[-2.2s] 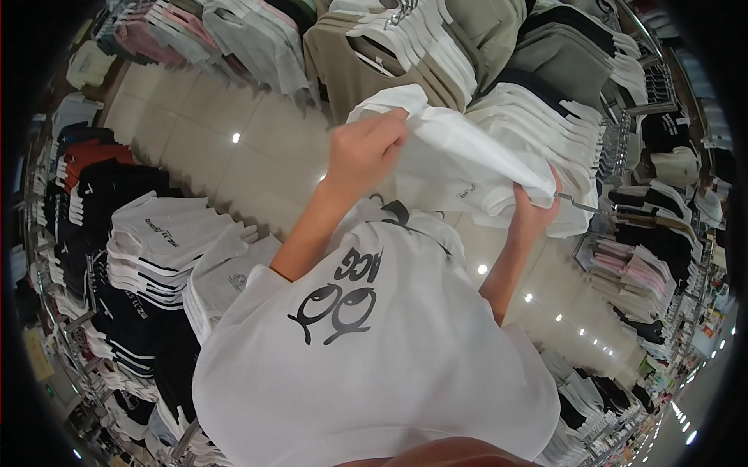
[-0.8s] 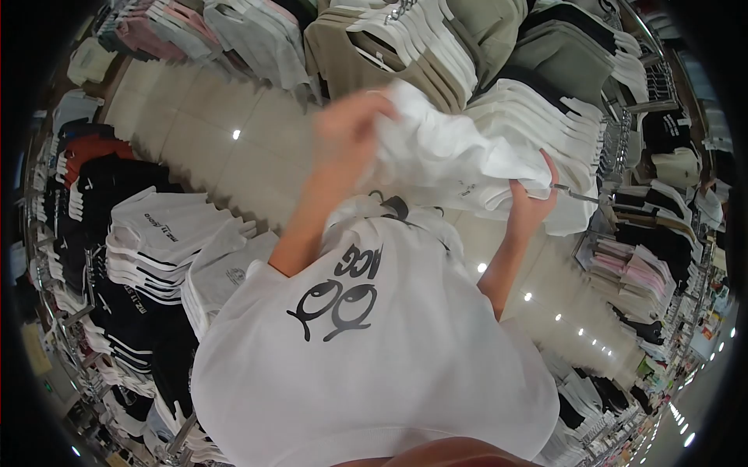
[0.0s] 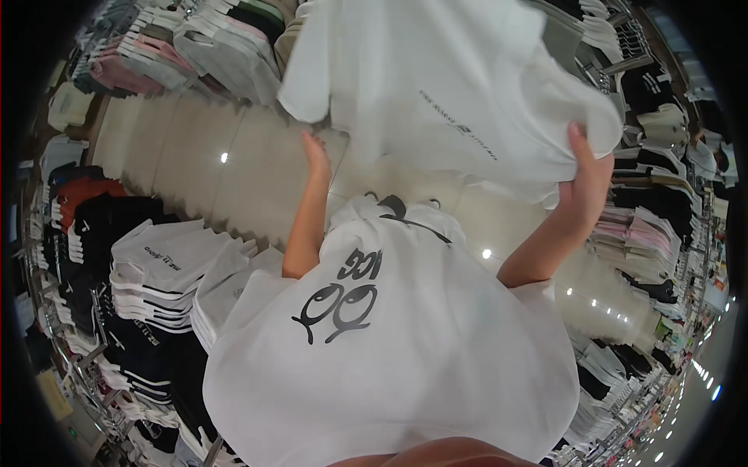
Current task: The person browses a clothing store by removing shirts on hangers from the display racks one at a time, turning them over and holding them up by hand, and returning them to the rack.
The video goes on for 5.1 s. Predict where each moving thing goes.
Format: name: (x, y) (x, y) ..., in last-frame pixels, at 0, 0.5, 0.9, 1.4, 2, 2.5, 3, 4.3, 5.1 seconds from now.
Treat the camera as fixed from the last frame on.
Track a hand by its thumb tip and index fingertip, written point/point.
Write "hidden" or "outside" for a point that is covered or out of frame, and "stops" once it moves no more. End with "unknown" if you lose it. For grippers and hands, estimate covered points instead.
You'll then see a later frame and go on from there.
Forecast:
white T-shirt with chest lettering on hanger: (444, 99) (482, 96) (480, 81) (468, 82) (457, 97) (481, 68) (550, 228) (629, 230) (567, 162)
left hand: (304, 131)/(316, 135) (330, 126)/(343, 127) (354, 130)/(362, 134) (363, 135)/(374, 131) (335, 114)/(332, 91) (425, 40)/(414, 4) (380, 167)/(379, 158) (585, 166)/(587, 150) (558, 132)/(552, 124)
right hand: (570, 122)/(580, 106) (631, 136)/(634, 119) (629, 156)/(642, 141) (624, 172)/(639, 143) (596, 157)/(616, 135) (580, 147)/(593, 137) (580, 254)/(590, 249) (634, 233)/(635, 225) (581, 158)/(580, 150)

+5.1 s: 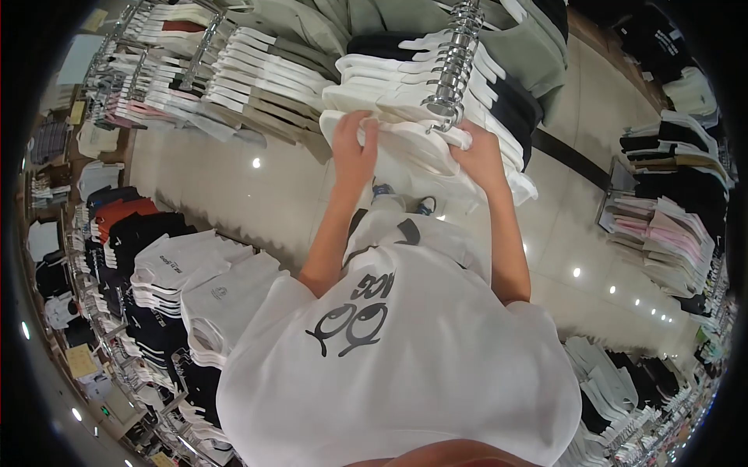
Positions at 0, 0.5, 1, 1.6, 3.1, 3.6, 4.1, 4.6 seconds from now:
plain white T-shirt on hanger: hidden hidden hidden hidden (465, 113) (466, 138) (466, 138) (463, 122)
left hand: (375, 124)/(369, 115) (377, 111)/(364, 111) (384, 110)/(380, 112) (389, 123)/(386, 115) (460, 189)/(474, 173) (462, 185)/(469, 177) (463, 186)/(468, 177) (450, 194)/(463, 184)
right hand: (449, 144)/(451, 131) (451, 154)/(458, 137) (459, 160)/(473, 149) (490, 154)/(493, 146) (500, 143)/(506, 133) (505, 158)/(508, 151) (489, 174)/(494, 157) (502, 155)/(503, 142)

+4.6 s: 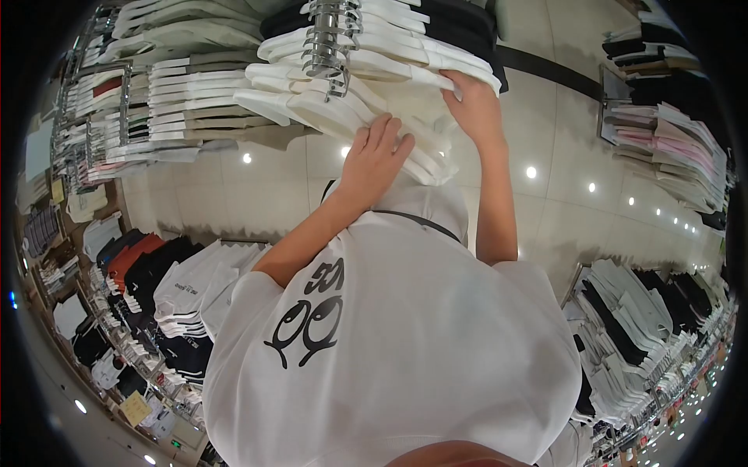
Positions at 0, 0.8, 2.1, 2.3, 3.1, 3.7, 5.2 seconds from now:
white T-shirt with chest lettering on hanger: (335, 119) (336, 119) (386, 119) (382, 119) (355, 118) stops
plain white T-shirt on hanger: (386, 67) (387, 68) (554, 183) (551, 216) (422, 184) (174, 196) (112, 241)
left hand: (394, 152)/(405, 137) (396, 159)/(413, 140) (380, 102)/(302, 71) (381, 97)/(304, 61) (262, 143)/(270, 105) (137, 200)/(137, 205) (103, 252)/(95, 248)
right hand: (447, 89)/(444, 73) (448, 87)/(451, 73) (671, 311)/(668, 313) (681, 332)/(686, 325) (602, 140)/(609, 143) (201, 130)/(194, 92) (99, 239)/(83, 192)

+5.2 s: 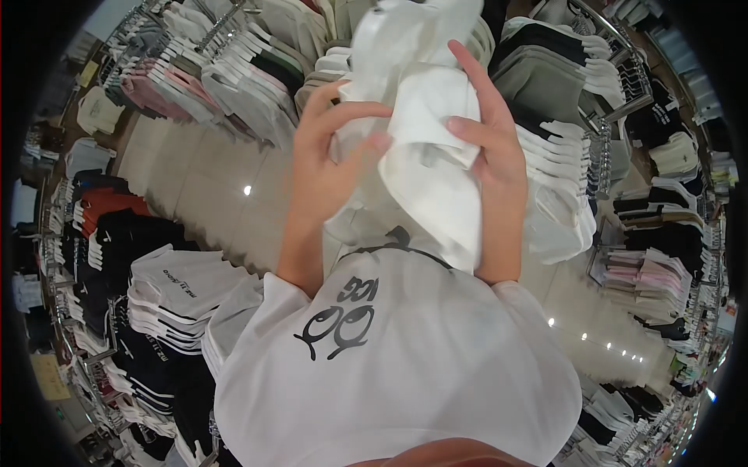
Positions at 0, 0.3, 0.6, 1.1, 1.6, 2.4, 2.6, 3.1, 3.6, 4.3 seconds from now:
plain white T-shirt on hanger: (421, 146) (430, 110) (413, 120) (393, 122) (375, 129) (438, 155) (447, 153) (445, 143) (423, 131) (394, 185)
left hand: (385, 138)/(388, 116) (406, 119)/(401, 106) (356, 81)/(368, 81) (204, 148)/(216, 139) (235, 198)/(221, 203) (442, 206)/(429, 175) (439, 205)/(430, 178) (424, 185)/(425, 171) (395, 168)/(394, 161) (373, 194)/(372, 189)
right hand: (449, 124)/(451, 54) (437, 132)/(448, 37) (467, 85)/(476, 53) (494, 116)/(510, 93) (485, 120)/(480, 103) (429, 179)/(442, 154) (431, 177)/(444, 151) (437, 159)/(461, 134) (441, 156)/(483, 119) (420, 189)/(442, 163)

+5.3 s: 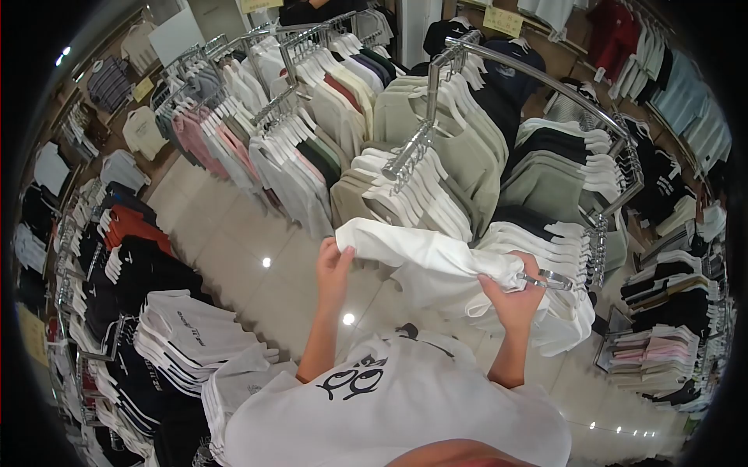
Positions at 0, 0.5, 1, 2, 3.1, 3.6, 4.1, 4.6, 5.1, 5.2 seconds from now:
white T-shirt with chest lettering on hanger: (555, 321) (555, 321) (555, 321) (555, 321) (555, 321) (583, 307) (577, 311) stops
plain white T-shirt on hanger: (432, 266) (427, 263) (455, 278) (526, 343) (641, 380) (634, 328) (623, 314) (585, 284) stops
left hand: (347, 250)/(353, 242) (361, 254)/(362, 249) (349, 238)/(349, 235) (456, 344)/(470, 325) (593, 330)/(608, 311) (579, 323)/(587, 312) (580, 333)/(587, 319) (569, 269)/(567, 265) (564, 274)/(557, 275) (562, 273)/(554, 276)
right hand: (478, 276)/(505, 256) (479, 282)/(500, 264) (515, 301)/(541, 281) (573, 296)/(564, 259) (643, 352)/(651, 359) (624, 317)/(631, 317) (609, 287)/(614, 285) (587, 281)/(590, 273) (596, 306)/(597, 295) (598, 303)/(599, 294)

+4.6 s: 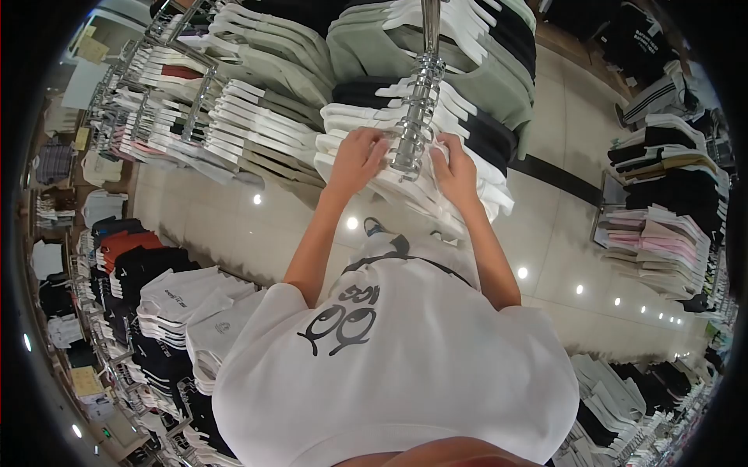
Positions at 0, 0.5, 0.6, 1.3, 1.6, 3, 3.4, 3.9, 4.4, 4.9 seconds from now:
plain white T-shirt on hanger: (421, 158) (428, 159) (430, 160) (408, 157) (407, 159) (401, 154) (403, 163) (417, 158) hidden hidden
left hand: (381, 145)/(381, 139) (379, 151)/(380, 154) (379, 151)/(379, 155) (373, 153)/(377, 141) (369, 158)/(375, 149) (358, 135)/(359, 130) (341, 152)/(343, 150) (380, 164)/(378, 152) (485, 200)/(479, 162) (479, 201)/(468, 162)
right hand: (426, 153)/(439, 139) (480, 183)/(483, 166) (484, 179)/(486, 164) (457, 197)/(453, 180) (456, 197)/(457, 182) (451, 180)/(456, 168) (462, 183)/(468, 176) (472, 178)/(473, 172) (482, 157)/(482, 142) (514, 162)/(514, 146)

